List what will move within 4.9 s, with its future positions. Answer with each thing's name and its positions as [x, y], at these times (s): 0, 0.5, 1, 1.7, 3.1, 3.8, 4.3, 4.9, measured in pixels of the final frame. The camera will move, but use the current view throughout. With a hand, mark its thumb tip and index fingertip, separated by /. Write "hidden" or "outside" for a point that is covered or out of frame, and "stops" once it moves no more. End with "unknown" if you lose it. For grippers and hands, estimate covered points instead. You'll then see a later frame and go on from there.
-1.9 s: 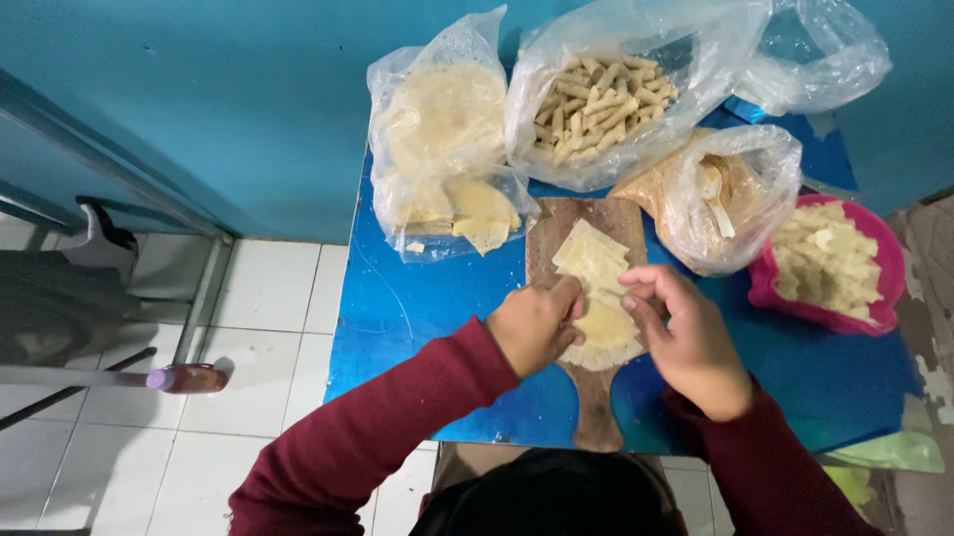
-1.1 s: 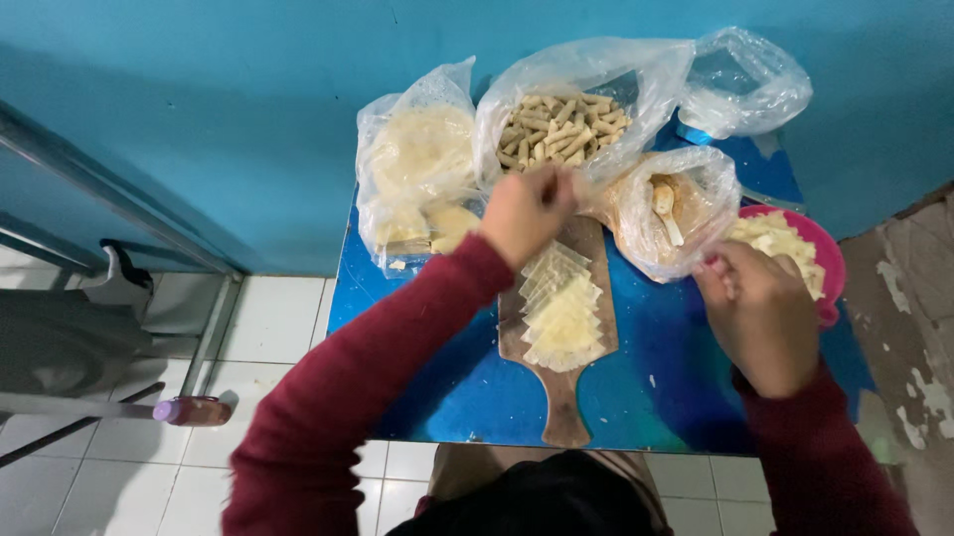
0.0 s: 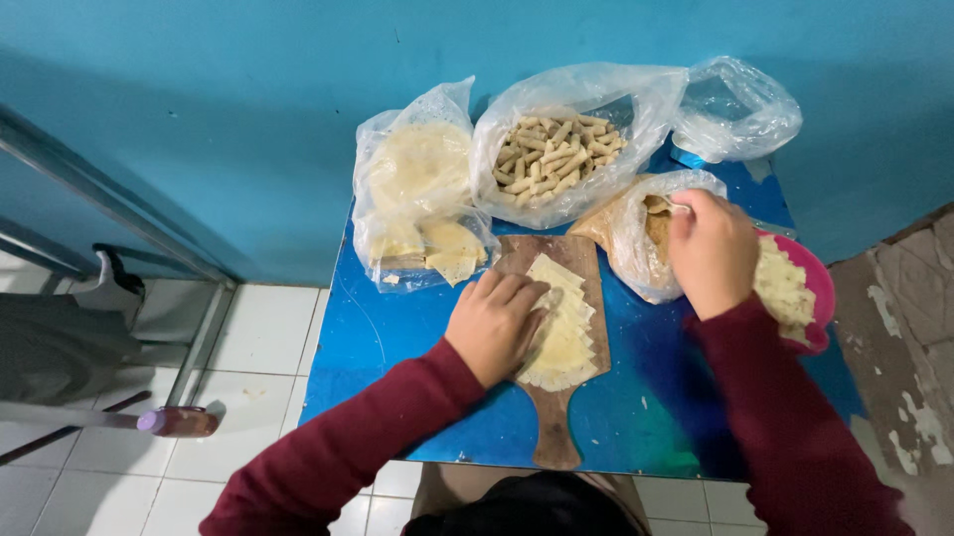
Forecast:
small white plastic spoon: [671, 207] [675, 207] [711, 225] [609, 350] [602, 347] [650, 308] [662, 242] [662, 242]
left hand: [540, 314]/[547, 289] [553, 325]/[549, 302] [538, 377]/[524, 360] [545, 374]/[531, 366] [538, 380]/[541, 370] [543, 381]/[542, 360] [559, 377]/[562, 344] [560, 376]/[566, 335]
right hand: [681, 208]/[677, 199] [704, 197]/[694, 193] [773, 216]/[760, 213] [668, 345]/[655, 341] [659, 351]/[649, 343] [719, 329]/[705, 318] [663, 314]/[677, 278] [590, 369]/[605, 358]

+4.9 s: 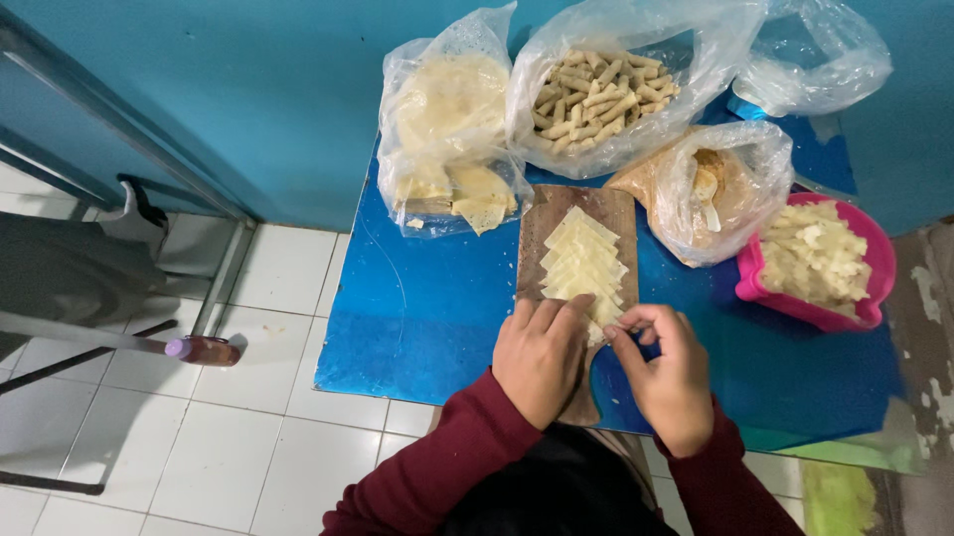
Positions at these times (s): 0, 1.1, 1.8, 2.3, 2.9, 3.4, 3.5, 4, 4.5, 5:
thin pale yellow pastry wrapper: [596, 319] [590, 329] [593, 320] [598, 324] [595, 316] [604, 323] [605, 326] [606, 341] [605, 334] [606, 326]
left hand: [580, 335]/[591, 294] [566, 333]/[570, 324] [554, 330]/[560, 307] [571, 337]/[587, 317] [575, 326]/[589, 301] [581, 333]/[594, 308] [584, 334]/[595, 311] [582, 347]/[599, 334] [593, 346]/[596, 329] [593, 319]/[586, 315]
right hand: [610, 331]/[627, 320] [584, 346]/[596, 326] [616, 321]/[617, 315] [620, 332]/[631, 324] [617, 314]/[624, 295] [637, 328]/[646, 305] [639, 331]/[644, 309] [636, 345]/[628, 326] [623, 335]/[620, 323] [627, 349]/[618, 330]

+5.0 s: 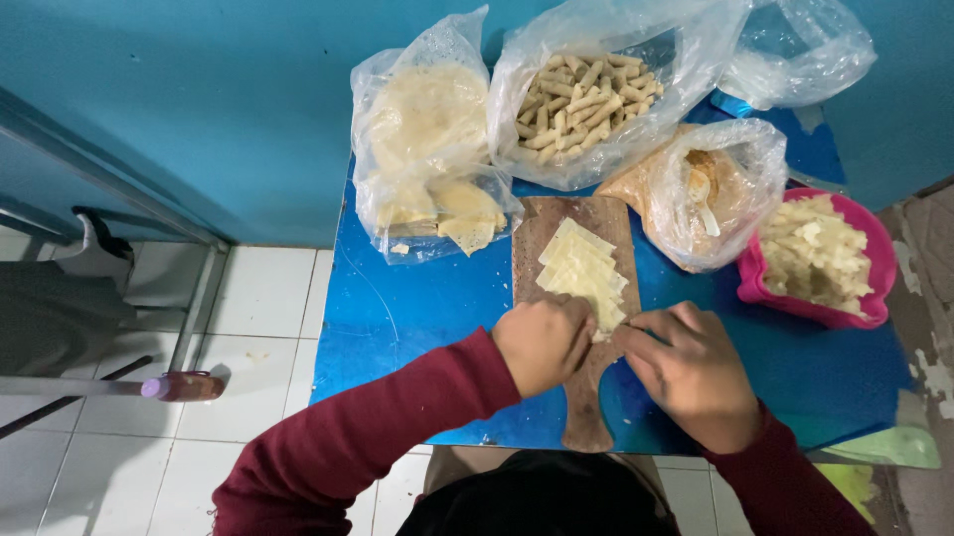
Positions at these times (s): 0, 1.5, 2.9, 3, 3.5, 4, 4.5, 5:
thin pale yellow pastry wrapper: [604, 332] [593, 337] [592, 325] [591, 325] [596, 324] [602, 321] [595, 314] [591, 313]
left hand: [590, 327]/[583, 322] [586, 327]/[583, 323] [578, 317]/[580, 312] [580, 316]/[580, 311] [584, 318]/[580, 312] [584, 318]/[584, 307] [589, 310]/[579, 301] [577, 301]/[576, 296]
right hand: [628, 355]/[618, 337] [601, 336]/[607, 330] [600, 334]/[604, 319] [601, 327]/[601, 317] [605, 314]/[601, 309] [606, 330]/[605, 313] [601, 310]/[593, 305] [596, 308]/[596, 300]

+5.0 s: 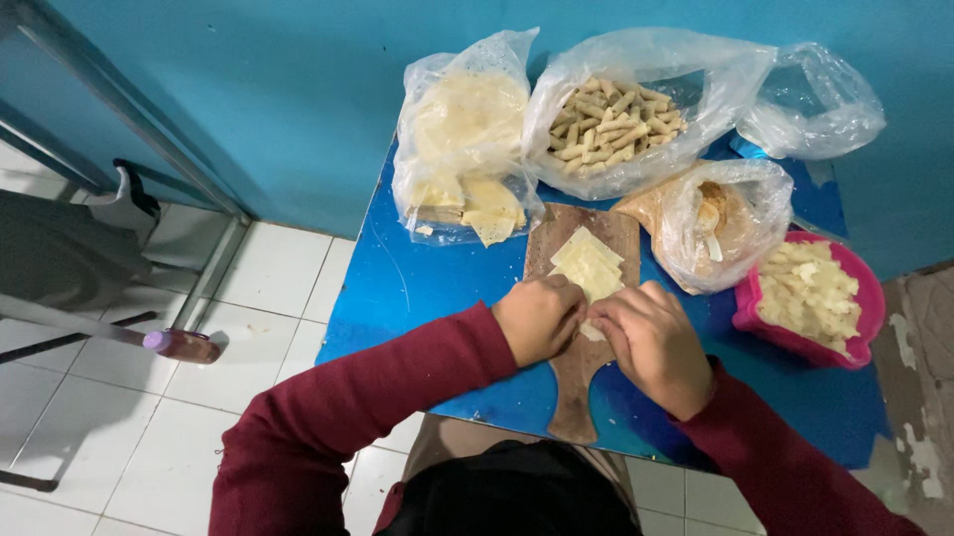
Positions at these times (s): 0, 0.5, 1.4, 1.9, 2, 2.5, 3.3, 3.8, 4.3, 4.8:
small white plastic spoon: [710, 234] [710, 234] [710, 234] [710, 234] [710, 234] [710, 234] [710, 234] [710, 234] [710, 234] [729, 203]
thin pale yellow pastry wrapper: [590, 328] [580, 326] [582, 319] [587, 303] [596, 292] [597, 293] [578, 131] hidden hidden hidden
left hand: [578, 316]/[578, 311] [555, 343]/[569, 333] [551, 347]/[566, 348] [545, 353]/[564, 351] [548, 354]/[559, 348] [574, 312]/[569, 268] [602, 147]/[587, 101] [565, 288]/[570, 262] [569, 301]/[554, 296] [541, 459]/[546, 445]
right hand: [596, 322]/[597, 315] [592, 329]/[592, 323] [606, 324]/[591, 311] [612, 303]/[599, 278] [624, 290]/[617, 264] [620, 294]/[616, 274] [685, 255]/[690, 232] [777, 265]/[779, 260] [702, 259]/[722, 263] [717, 203]/[724, 193]

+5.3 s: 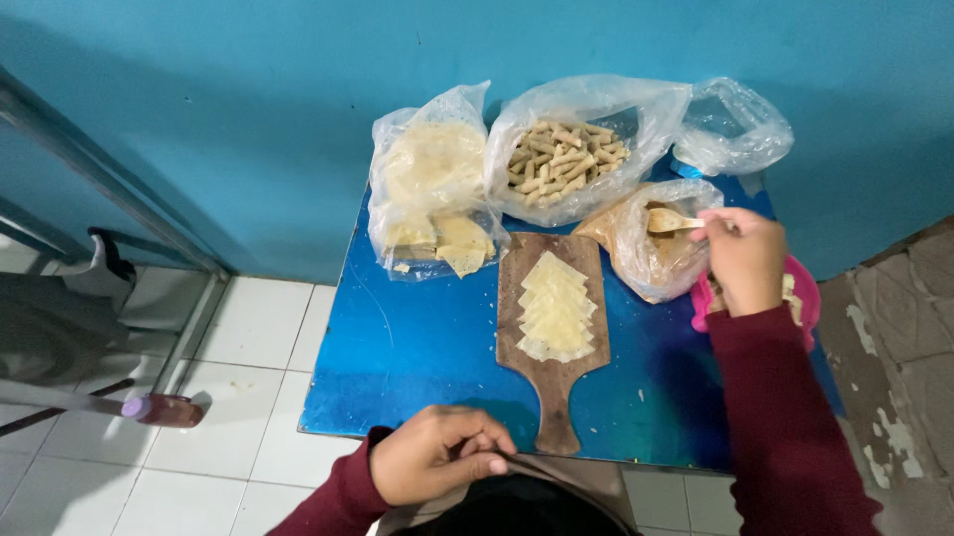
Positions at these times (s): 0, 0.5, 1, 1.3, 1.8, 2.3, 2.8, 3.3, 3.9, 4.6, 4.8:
small white plastic spoon: [681, 222] [698, 246] [598, 333] [593, 335] [682, 261] [668, 261] stops
left hand: [501, 470]/[505, 453] [510, 359]/[505, 349] [540, 353]/[522, 341] [545, 357]/[530, 336] [550, 352]/[539, 337] [570, 343]/[563, 331] [578, 345]/[582, 323] [570, 347]/[574, 326] [569, 355]/[573, 345] [567, 342]/[559, 340] [560, 338]/[550, 338]
right hand: [711, 219]/[702, 212] [756, 253]/[743, 251] [654, 333]/[642, 330] [665, 364]/[637, 344] [728, 311]/[718, 292] [608, 358]/[615, 345] [601, 361]/[610, 353] [604, 345]/[607, 344] [609, 353]/[598, 332] [580, 350]/[587, 346] [574, 346]/[589, 341]

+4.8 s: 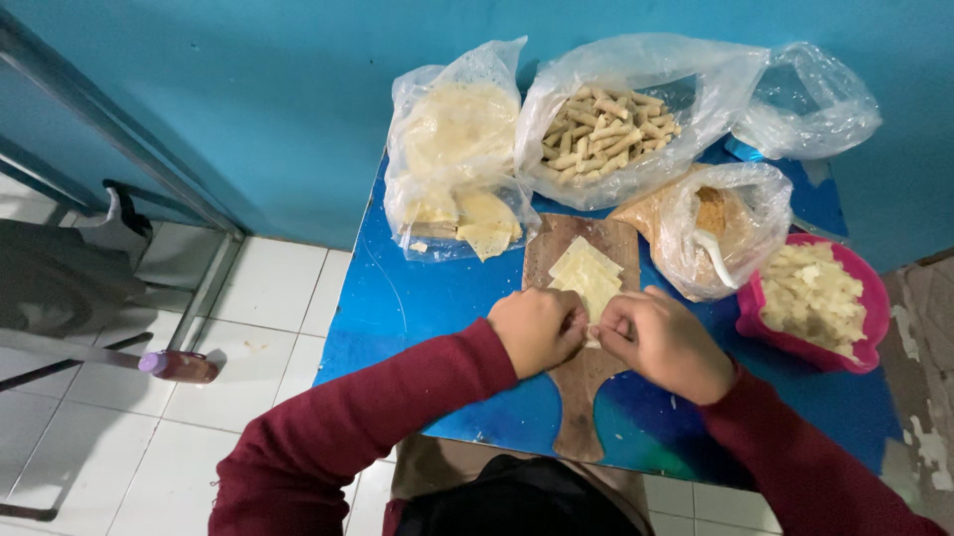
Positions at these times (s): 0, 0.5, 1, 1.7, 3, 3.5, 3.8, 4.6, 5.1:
small white plastic spoon: [713, 253] [713, 253] [713, 253] [713, 253] [713, 253] [713, 253] [713, 253] [732, 219] [754, 236]
thin pale yellow pastry wrapper: [593, 333] [590, 331] [589, 328] [590, 314] [597, 294] [631, 253] hidden hidden hidden
left hand: [582, 326]/[570, 325] [570, 323]/[579, 313] [573, 315]/[575, 315] [572, 314]/[576, 307] [581, 309]/[575, 279] [580, 309]/[574, 286] [577, 310]/[572, 289] [570, 299]/[564, 286] [555, 291]/[548, 280]
right hand: [596, 335]/[613, 331] [599, 338]/[597, 326] [592, 324]/[600, 317] [599, 312]/[600, 306] [614, 301]/[616, 282] [646, 238]/[649, 230] [697, 187]/[712, 155] [754, 208]/[750, 205] [814, 233]/[797, 230]

